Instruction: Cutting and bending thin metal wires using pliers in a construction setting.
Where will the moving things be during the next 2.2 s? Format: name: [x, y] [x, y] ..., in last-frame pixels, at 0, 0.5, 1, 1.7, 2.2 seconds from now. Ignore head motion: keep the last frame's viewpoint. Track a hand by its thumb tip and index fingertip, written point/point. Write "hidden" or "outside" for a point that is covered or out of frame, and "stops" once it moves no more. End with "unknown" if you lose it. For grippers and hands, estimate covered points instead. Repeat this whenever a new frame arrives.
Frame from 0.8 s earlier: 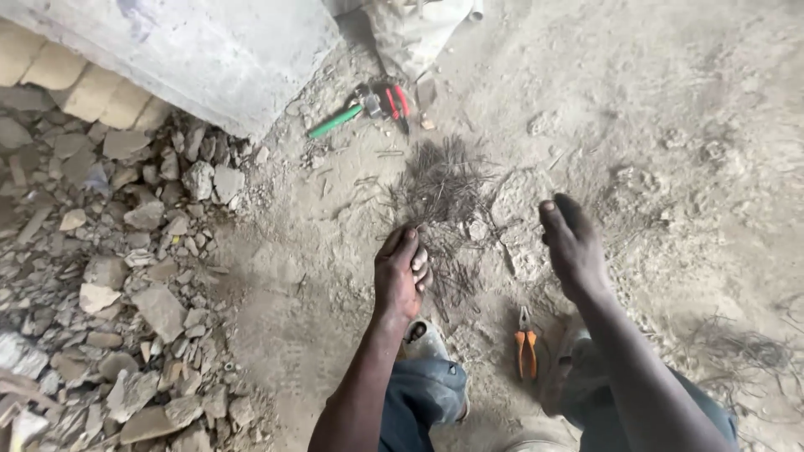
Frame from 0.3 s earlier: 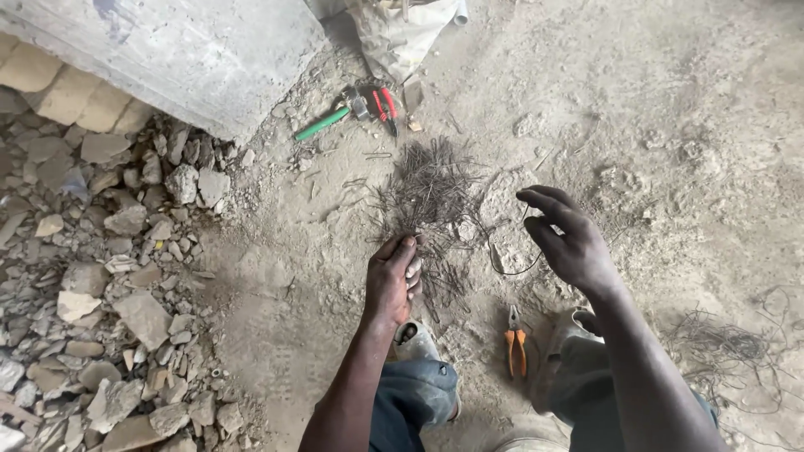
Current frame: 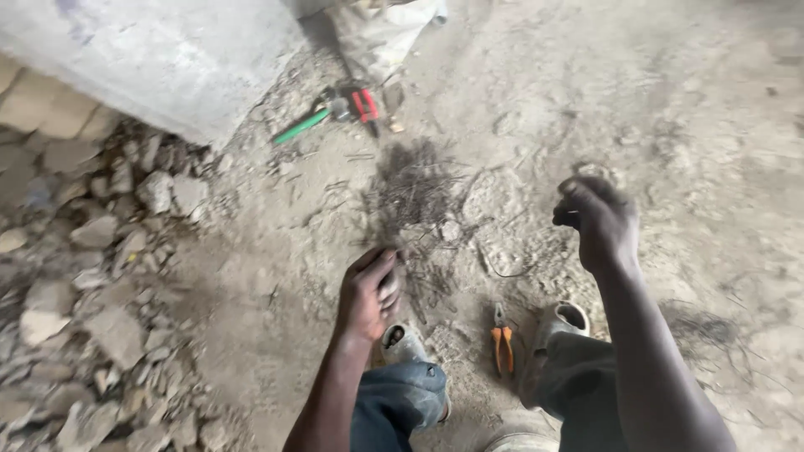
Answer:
thin curved metal wire: [528, 269] [650, 263] [683, 283] hidden hidden
left hand: [392, 251]/[405, 252] [473, 367]/[490, 364] [512, 405]/[526, 407] [474, 389]/[509, 357] [430, 313]/[436, 303]
right hand: [566, 184]/[567, 185] [724, 198]/[727, 178] [784, 210]/[791, 207] outside outside

